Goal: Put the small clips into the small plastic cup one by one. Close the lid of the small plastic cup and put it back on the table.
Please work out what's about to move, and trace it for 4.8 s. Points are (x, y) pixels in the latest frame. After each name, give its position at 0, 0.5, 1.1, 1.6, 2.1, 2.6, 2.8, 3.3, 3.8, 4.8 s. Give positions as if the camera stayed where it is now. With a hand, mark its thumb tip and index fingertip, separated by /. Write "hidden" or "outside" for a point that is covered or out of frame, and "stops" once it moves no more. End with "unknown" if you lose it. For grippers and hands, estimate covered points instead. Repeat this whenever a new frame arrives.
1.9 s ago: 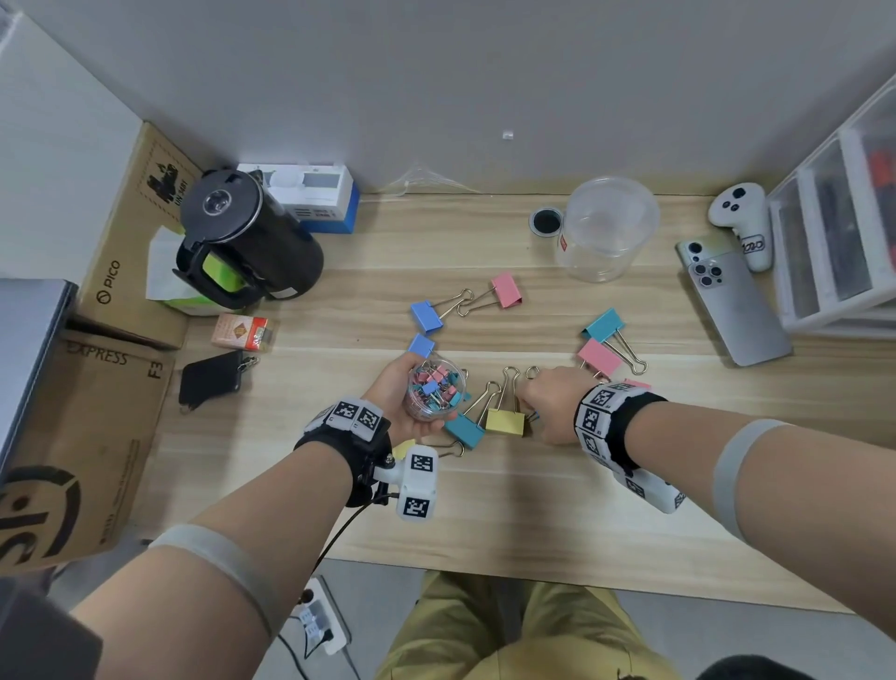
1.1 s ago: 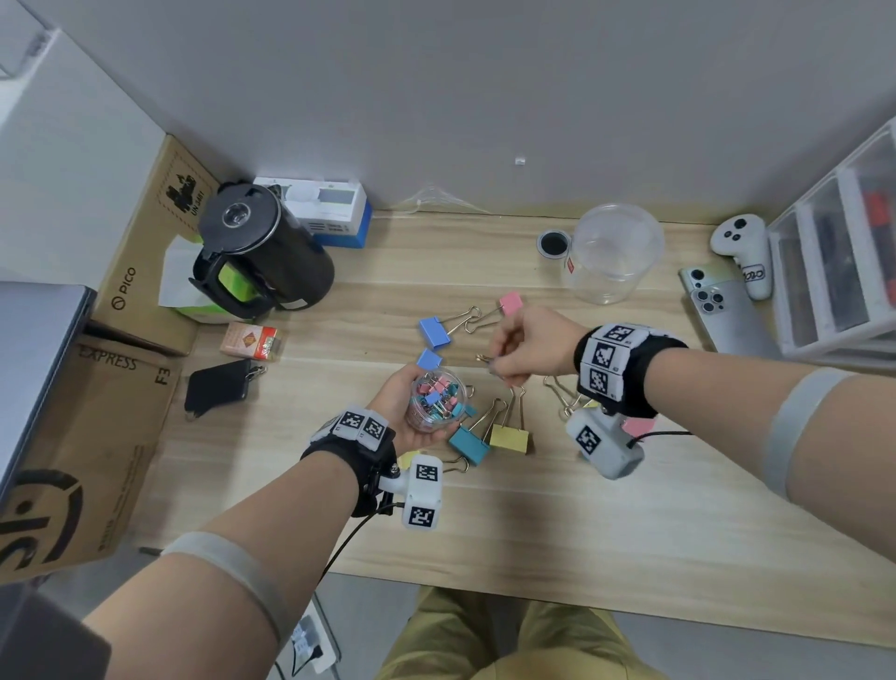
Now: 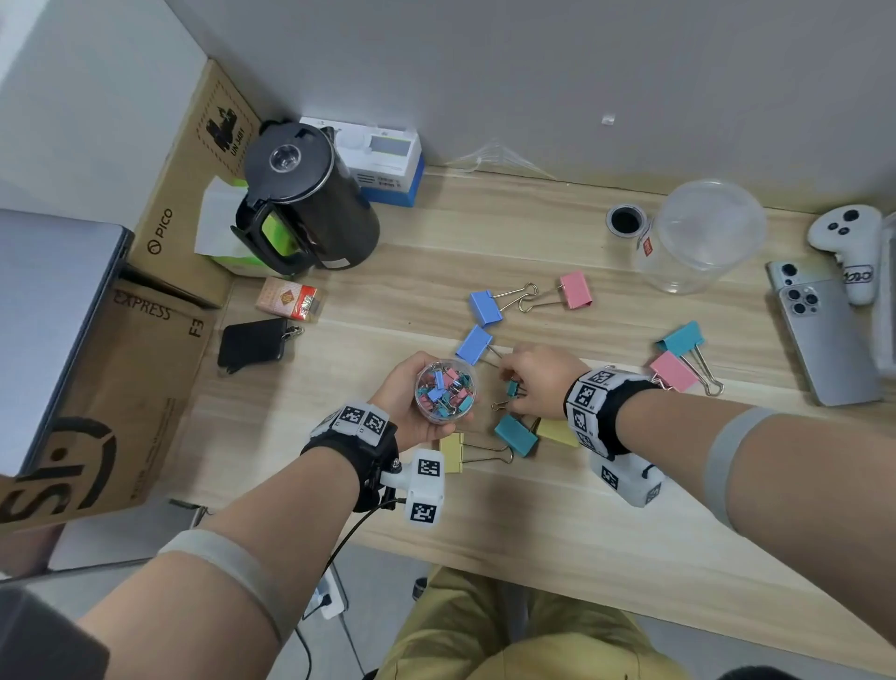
small clear plastic cup: (445, 391) (445, 389) (458, 385) (477, 373) (497, 359) (504, 347) (513, 322) (512, 303) (536, 303) (544, 312)
small clear lid: hidden hidden hidden hidden hidden hidden hidden (561, 269) (549, 292) (556, 296)
small teal binder clip: (512, 388) (512, 402) (528, 367) (543, 331) (518, 342) hidden hidden hidden hidden hidden
left hand: (445, 368)/(474, 386) (446, 366)/(473, 382) (459, 365)/(485, 379) (479, 350)/(506, 371) (515, 325)/(538, 349) (516, 305)/(545, 340) (518, 298)/(554, 328) (516, 279)/(552, 306) (532, 281)/(563, 306) (548, 289)/(573, 301)
right hand: (509, 405)/(506, 381) (518, 406)/(513, 395) (523, 407)/(515, 398) (521, 339)/(526, 328) (501, 352)/(504, 342) (518, 322)/(512, 319) (554, 264)/(544, 261) (565, 255)/(577, 266) (535, 333)/(534, 255) (533, 299)/(582, 292)

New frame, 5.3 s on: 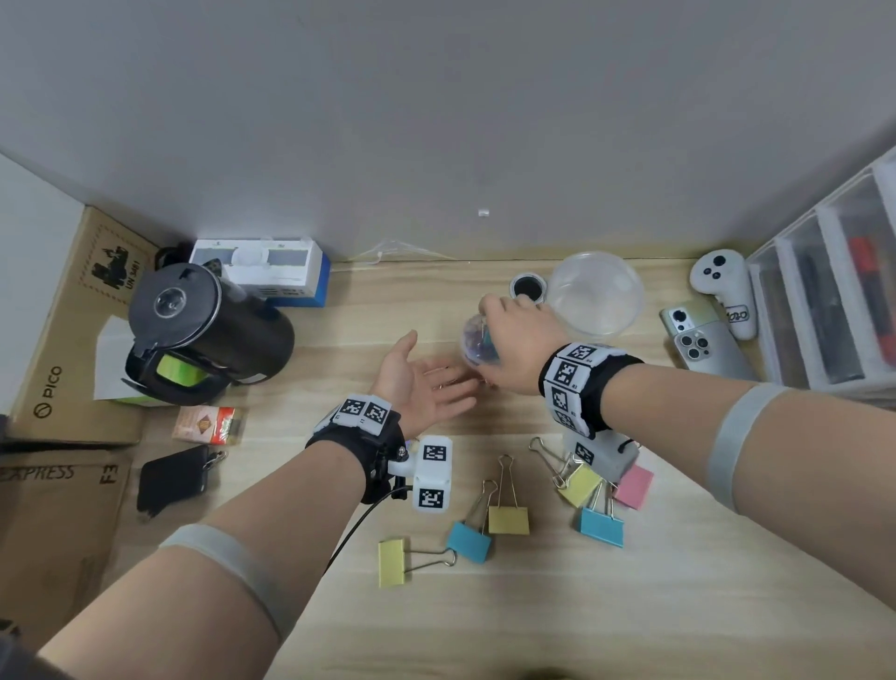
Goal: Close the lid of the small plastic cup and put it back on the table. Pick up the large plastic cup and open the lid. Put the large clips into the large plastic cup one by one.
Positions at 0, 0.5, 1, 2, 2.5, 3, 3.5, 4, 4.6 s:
small clear plastic cup: (480, 341) (484, 302) stops
small clear lid: (480, 335) (484, 296) (492, 297) stops
large clear plastic cup: (592, 297) (592, 297) (574, 303) (418, 392) (262, 456) (248, 483) (307, 427) (320, 421) (331, 419)
large clear lid: (595, 290) (595, 290) (586, 288) (441, 373) (339, 426) (321, 487) (344, 469) stops
left hand: (423, 334)/(454, 363) (418, 321)/(449, 346) (440, 325)/(466, 352) (375, 370)/(422, 404) (193, 465)/(257, 462) (178, 501)/(245, 487) (242, 424)/(301, 430) (263, 419)/(317, 425) (275, 418)/(329, 423)
right hand: (474, 358)/(487, 315) (481, 320)/(493, 289) (552, 319)/(583, 278) (415, 430)/(414, 332) (339, 488)/(323, 383) (326, 530)/(298, 446) (395, 459)/(388, 402) (418, 449)/(403, 413) (436, 448)/(423, 423)

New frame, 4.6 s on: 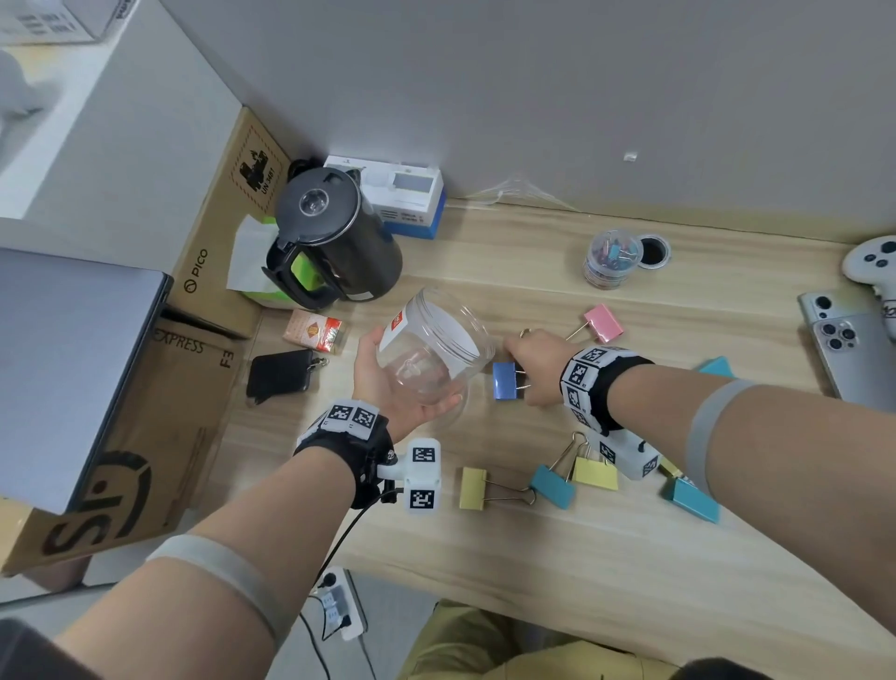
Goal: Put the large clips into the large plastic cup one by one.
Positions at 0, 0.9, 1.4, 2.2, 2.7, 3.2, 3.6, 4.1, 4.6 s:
large clear plastic cup: (433, 345) (471, 330) (474, 341) (460, 342) (477, 333) (493, 343) (485, 347) (478, 356) (497, 354)
large blue binder clip: (505, 380) (497, 315) (481, 351) (467, 355) (488, 362) (485, 380) (482, 374) (473, 385) (490, 384)
large blue binder clip: (546, 348) (546, 348) (546, 348) (566, 332) (539, 336) (510, 340) (488, 343) (486, 357) (505, 366)
left hand: (395, 327)/(435, 346) (442, 306)/(466, 334) (439, 318)/(468, 344) (429, 321)/(439, 354) (457, 313)/(494, 331) (471, 313)/(504, 334) (455, 322)/(486, 343) (444, 324)/(484, 352) (489, 324)/(507, 351)
right hand: (532, 391)/(520, 366) (524, 294)/(516, 313) (540, 314)/(532, 317) (559, 348)/(555, 317) (484, 345)/(502, 358) (519, 369)/(495, 375) (588, 296)/(562, 286) (585, 343)/(582, 322) (541, 333)/(524, 330)

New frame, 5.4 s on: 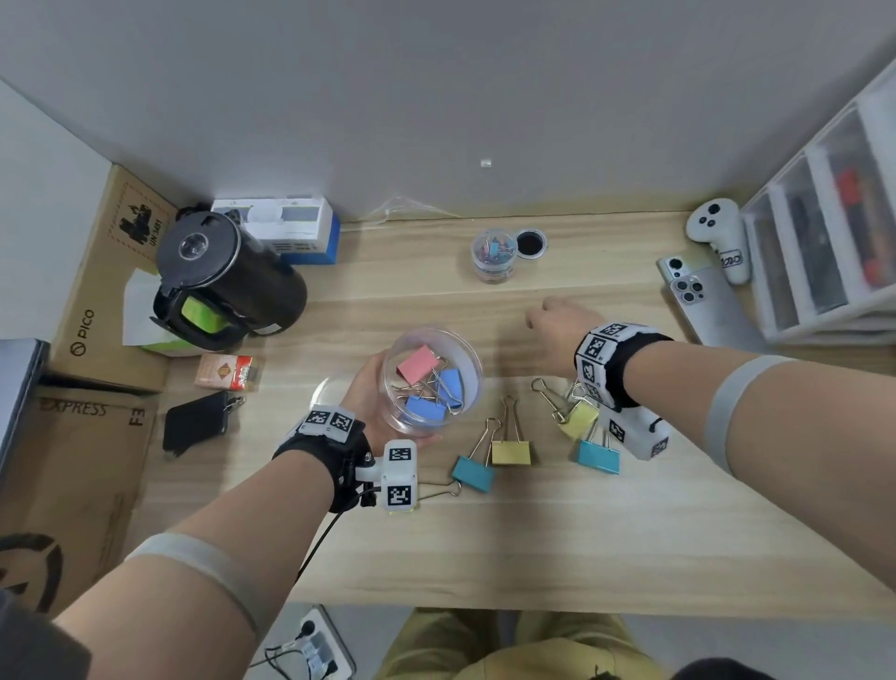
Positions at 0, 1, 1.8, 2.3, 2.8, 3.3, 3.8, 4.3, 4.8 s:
large clear plastic cup: (428, 381) (488, 376) (483, 364) (468, 373) (475, 371) (473, 369) (475, 380) (474, 376) (514, 371)
large blue binder clip: (426, 409) (480, 403) (477, 391) (471, 389) (475, 393) (477, 398) (481, 408) (476, 399) (512, 399)
large blue binder clip: (449, 387) (509, 382) (507, 370) hidden hidden hidden hidden (499, 372) (539, 370)
large pink binder clip: (417, 365) (480, 356) (475, 345) hidden hidden hidden hidden (458, 349) (499, 348)
large pink binder clip: hidden (591, 356) (533, 301) (471, 336) (468, 358) (456, 375) (453, 386) (448, 378) (491, 375)
left hand: (404, 355)/(437, 378) (467, 345)/(495, 370) (470, 333)/(494, 363) (458, 329)/(485, 363) (464, 322)/(492, 360) (461, 328)/(490, 369) (468, 342)/(492, 380) (461, 334)/(487, 368) (500, 334)/(526, 368)
right hand: (536, 359)/(535, 329) (584, 353)/(576, 328) (529, 308)/(518, 302) (470, 352)/(461, 334) (468, 373)/(469, 340) (472, 368)/(450, 367) (475, 372)/(452, 380) (490, 326)/(473, 326) (687, 361)/(693, 360)

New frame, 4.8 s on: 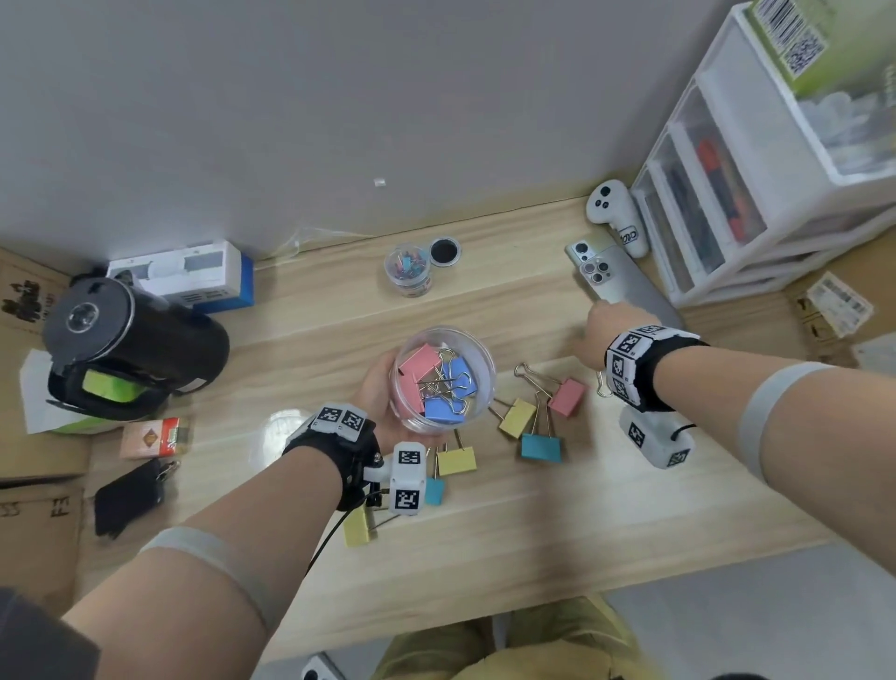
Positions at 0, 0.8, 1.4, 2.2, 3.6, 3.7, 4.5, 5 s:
large clear plastic cup: (441, 381) (450, 375) (434, 380) (409, 377) (400, 374) (402, 377) (414, 403) (421, 401)
large blue binder clip: (444, 409) (452, 404) (437, 408) (420, 405) (408, 402) (407, 406) (416, 433) (424, 431)
large blue binder clip: (461, 377) (469, 370) (450, 375) (430, 372) hidden hidden hidden hidden
large pink binder clip: (420, 362) (429, 356) (411, 361) (392, 358) (379, 354) (378, 358) (391, 383) (400, 380)
large pink binder clip: (410, 393) (419, 387) (402, 393) (383, 393) (371, 389) (372, 395) (383, 420) (390, 415)
large pink binder clip: (566, 397) (569, 400) (545, 335) hidden (423, 387) (421, 391) (434, 424) (444, 421)
large teal binder clip: hidden hidden hidden hidden (411, 348) (411, 352) (424, 380) (433, 377)
left hand: (419, 348)/(454, 375) (421, 343)/(456, 369) (406, 349)/(439, 377) (383, 349)/(423, 376) (363, 348)/(409, 368) (359, 353)/(407, 373) (378, 378)/(420, 396) (383, 374)/(426, 395)
right hand: (602, 339)/(607, 337) (562, 375)/(571, 360) (532, 344)/(547, 335) (427, 408)/(422, 358) (424, 298)/(448, 311) (452, 302)/(465, 304) (503, 412)/(523, 408) (536, 450)/(544, 436)

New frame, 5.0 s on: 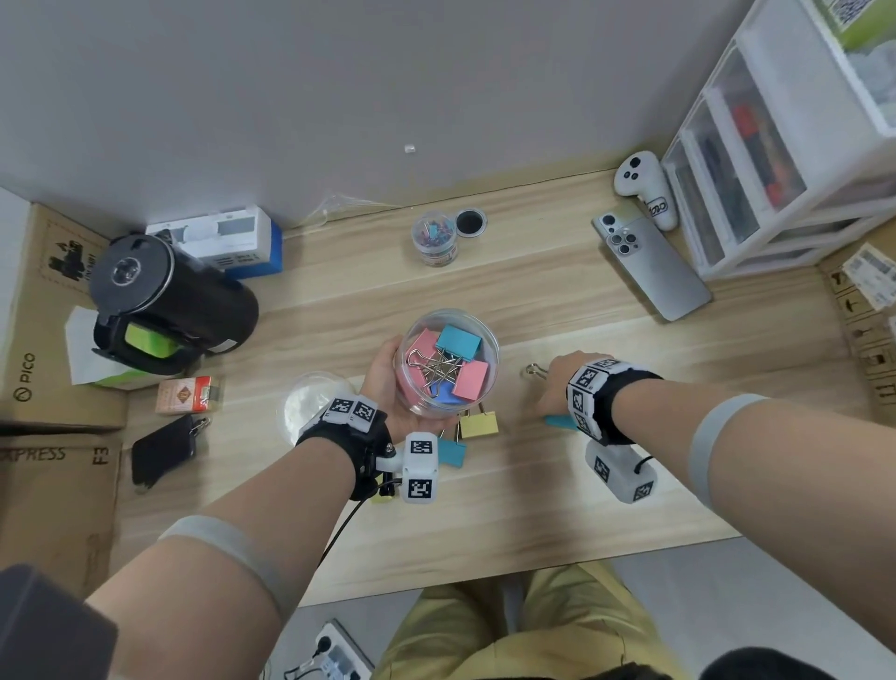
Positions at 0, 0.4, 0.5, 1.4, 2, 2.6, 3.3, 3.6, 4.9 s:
large clear plastic cup: (445, 365) (426, 355) (423, 350) (420, 332) (416, 348) (391, 359) (354, 409) (343, 412) (360, 407)
large blue binder clip: (448, 394) (427, 382) (424, 376) hidden hidden hidden hidden hidden hidden
large pink binder clip: (426, 344) (401, 335) (398, 330) (403, 309) hidden hidden hidden hidden hidden
large pink binder clip: (414, 377) (392, 374) (389, 368) (386, 358) (384, 351) (358, 375) (322, 427) (311, 431) (328, 424)
large pink binder clip: (470, 379) (450, 366) (446, 360) (447, 359) (447, 359) (423, 368) (386, 415) (376, 419) (390, 412)
large teal binder clip: (458, 342) (435, 331) (430, 325) hidden hidden (407, 336) (369, 384) (360, 386) (378, 384)
large teal binder clip: (559, 421) (510, 319) (483, 301) (423, 353) (411, 367) (395, 387) (360, 435) (350, 439) (365, 430)
large teal binder clip: (451, 453) (451, 453) (451, 453) (451, 453) (451, 453) (451, 453) (451, 453) (451, 453) (352, 364)
large yellow binder clip: hidden hidden hidden hidden (409, 324) (368, 335) (331, 387) (320, 388) (335, 383)
large yellow binder clip: (479, 425) (479, 425) (479, 425) (479, 425) (479, 425) (479, 425) (498, 419) hidden hidden
left hand: (410, 336)/(450, 360) (385, 328)/(429, 349) (381, 322)/(424, 342) (388, 304)/(434, 326) (377, 308)/(426, 341) (349, 339)/(395, 358) (311, 392)/(358, 404) (301, 394)/(349, 406) (316, 389)/(365, 402)
right hand: (557, 416)/(567, 402) (483, 302)/(515, 304) (453, 286)/(486, 278) (417, 324)/(434, 317) (429, 332)/(385, 313) (423, 294)/(417, 287) (479, 409)/(486, 395) (453, 384)/(458, 379) (387, 362)/(379, 347)

